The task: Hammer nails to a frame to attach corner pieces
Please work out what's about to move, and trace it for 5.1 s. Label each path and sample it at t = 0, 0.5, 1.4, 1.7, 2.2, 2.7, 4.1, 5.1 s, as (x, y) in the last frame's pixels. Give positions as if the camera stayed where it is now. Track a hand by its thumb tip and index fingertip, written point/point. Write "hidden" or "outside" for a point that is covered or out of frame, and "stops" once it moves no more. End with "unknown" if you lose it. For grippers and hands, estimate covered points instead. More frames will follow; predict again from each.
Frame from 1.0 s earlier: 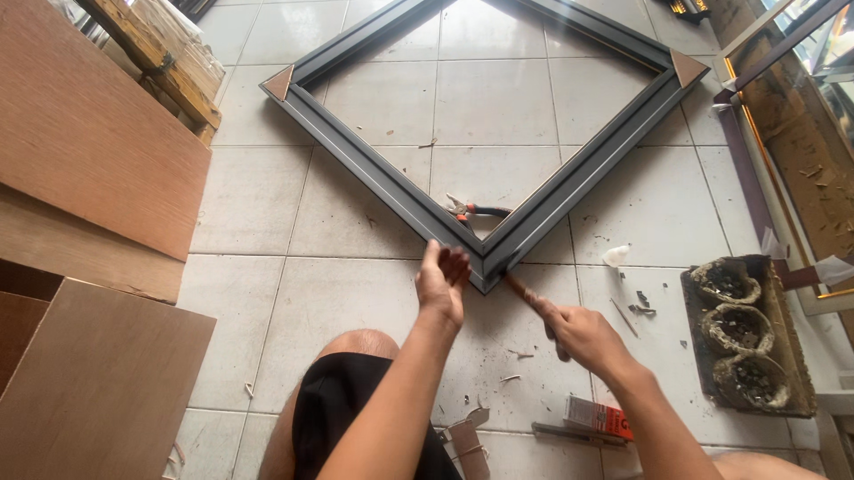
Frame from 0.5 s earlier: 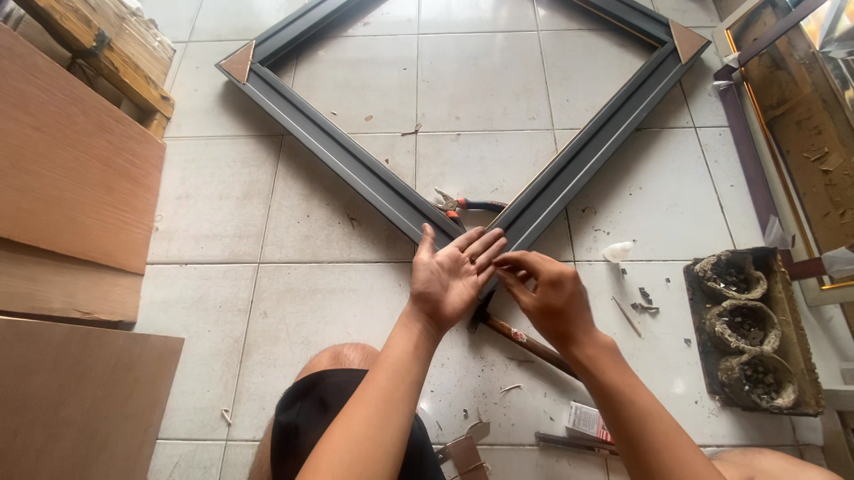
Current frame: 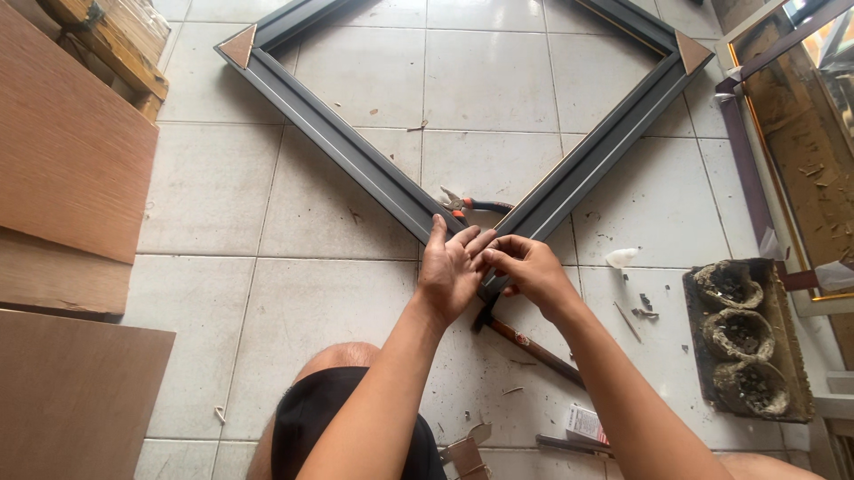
hammer with wooden handle: (526, 344) (526, 344) (526, 344) (526, 344) (526, 344) (585, 325) (530, 308) (533, 316)
left hand: (432, 213)/(479, 227) (428, 212)/(479, 226) (429, 224)/(430, 230) (433, 227)/(430, 232) (444, 247)/(427, 250) (499, 294)/(420, 270) stops
right hand: (481, 254)/(484, 253) (479, 256)/(482, 246) (489, 248)/(475, 240) (488, 251)/(488, 204) (510, 283)/(513, 263) (571, 340)/(568, 324) (525, 312)/(520, 268) (524, 324)/(513, 279)

